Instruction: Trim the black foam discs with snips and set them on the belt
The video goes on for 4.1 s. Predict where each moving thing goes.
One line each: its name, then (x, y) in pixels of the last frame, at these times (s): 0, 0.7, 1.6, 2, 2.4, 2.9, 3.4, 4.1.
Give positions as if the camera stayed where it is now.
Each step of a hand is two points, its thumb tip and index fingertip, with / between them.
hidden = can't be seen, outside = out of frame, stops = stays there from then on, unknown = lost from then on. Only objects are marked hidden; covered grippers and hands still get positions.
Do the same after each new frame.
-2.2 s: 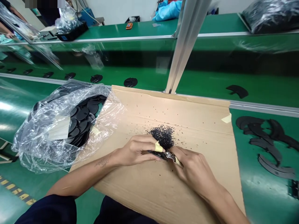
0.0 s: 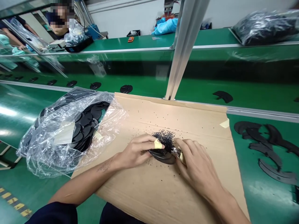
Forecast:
yellow-handled snips: (178, 153) (175, 155) (175, 151) (185, 153) (182, 165) (182, 156) (169, 162) (204, 155)
black disc with curved piece attached: (163, 156) (163, 157) (159, 151) (160, 148) (160, 153) (156, 90) (142, 90) (142, 90)
curved black piece: (223, 96) (223, 96) (223, 96) (223, 96) (223, 96) (223, 96) (223, 96) (230, 130)
left hand: (156, 147)/(166, 147) (157, 150)/(167, 148) (160, 154)/(167, 147) (163, 150)/(161, 151) (167, 154)/(165, 151) (159, 80)/(157, 80) (199, 111)/(193, 112) (199, 117)/(194, 120)
right hand: (180, 151)/(172, 140) (177, 152)/(171, 142) (182, 149)/(175, 142) (174, 151)/(175, 144) (186, 157)/(178, 154) (186, 155)/(179, 146) (173, 163)/(170, 156) (203, 152)/(204, 136)

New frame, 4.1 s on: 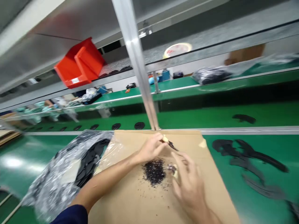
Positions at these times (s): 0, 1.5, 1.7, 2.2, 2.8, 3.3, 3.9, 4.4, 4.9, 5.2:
yellow-handled snips: (174, 171) (168, 171) (168, 170) (160, 176) (161, 176) (161, 178) (163, 181) (162, 186) (162, 182) (160, 181)
curved black piece: (171, 146) (156, 172) (157, 175) (152, 183) (151, 183) (151, 183) (149, 177) (148, 180) (147, 179) (145, 177)
black foam disc: hidden (111, 150) (142, 168) (147, 174) (147, 174) (148, 175) (144, 175) (144, 178) (143, 177) (143, 175)
left hand: (168, 141)/(167, 144) (108, 150)/(108, 153) (136, 164)/(138, 163) (144, 170)/(146, 166) (146, 170)/(149, 168) (144, 171)/(149, 165) (147, 178)/(149, 166) (144, 178)/(149, 170) (147, 183)/(150, 169) (145, 176)/(148, 171)
right hand: (175, 170)/(169, 155) (158, 168)/(160, 167) (155, 169)/(158, 166) (150, 174)/(153, 176) (149, 176)/(151, 175) (149, 176)/(152, 178) (154, 177)/(152, 178) (154, 181)/(150, 181) (153, 179)/(151, 179) (149, 178)/(153, 182)

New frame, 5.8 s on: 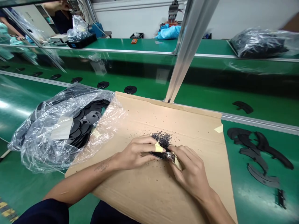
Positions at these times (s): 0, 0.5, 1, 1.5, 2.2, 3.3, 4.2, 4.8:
yellow-handled snips: (174, 159) (177, 155) (176, 155) (165, 169) (174, 155) (175, 156) (183, 157) (186, 154)
curved black piece: (160, 156) (159, 151) (151, 147) (159, 161) (160, 152) (158, 154) (155, 150) (149, 98)
black foam disc: (158, 154) (157, 149) (151, 146) (158, 159) (159, 150) (157, 152) (155, 148) (149, 96)
left hand: (160, 155)/(167, 150) (161, 156)/(166, 149) (158, 148)/(164, 145) (157, 152)/(162, 155) (156, 147)/(163, 146) (159, 153)/(167, 149) (167, 155)/(166, 154) (157, 96)/(155, 98)
right hand: (172, 154)/(167, 147) (182, 153)/(171, 148) (176, 154)/(169, 148) (173, 159)/(164, 158) (175, 153)/(168, 142) (182, 152)/(174, 147) (177, 152)/(175, 150) (189, 153)/(183, 144)

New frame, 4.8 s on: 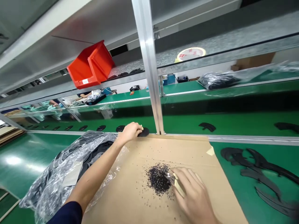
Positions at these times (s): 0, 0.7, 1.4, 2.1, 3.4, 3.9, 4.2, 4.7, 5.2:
yellow-handled snips: (174, 180) (161, 202) (172, 186) (181, 174) (174, 180) (171, 188) (168, 192) (167, 193) (169, 196)
curved black piece: (144, 133) (135, 130) stops
black foam disc: (143, 131) (135, 129) stops
curved black piece: (207, 126) (207, 126) (190, 132) (168, 178) (157, 191) (155, 187) (152, 183) (149, 184) (148, 185)
black foam disc: hidden hidden hidden (100, 150) (157, 185) (154, 185) (151, 183) (149, 185) (147, 185)
left hand: (146, 131)/(145, 133) (191, 143)/(187, 144) (187, 129)/(186, 131) (100, 151)/(102, 153) (149, 180)/(156, 171) (156, 184)/(157, 182) (155, 186)/(156, 176) (154, 188)/(155, 181) (144, 182)/(156, 183)
right hand: (177, 179)/(170, 170) (165, 204)/(162, 196) (175, 185)/(170, 173) (167, 170)/(171, 169) (159, 178)/(166, 181) (159, 183)/(161, 183) (160, 186)/(158, 186) (159, 189)/(155, 188) (159, 190)/(157, 191)

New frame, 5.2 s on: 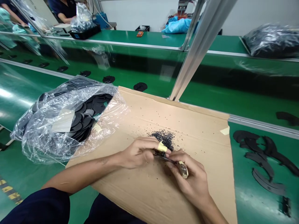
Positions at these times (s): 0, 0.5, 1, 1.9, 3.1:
yellow-handled snips: (183, 169) (183, 167) (187, 171) (176, 161) (172, 176)
curved black piece: (164, 159) (160, 170) (162, 156) (162, 158) (164, 155)
black foam disc: (159, 154) (149, 165) (158, 153) (160, 156) (163, 153)
left hand: (161, 156)/(169, 155) (167, 162)/(163, 164) (167, 161)/(170, 151) (164, 159)/(169, 154) (154, 144)/(164, 146)
right hand: (170, 160)/(169, 161) (169, 161)/(169, 164) (174, 160)/(174, 160) (179, 155)/(171, 152) (172, 162)/(167, 162)

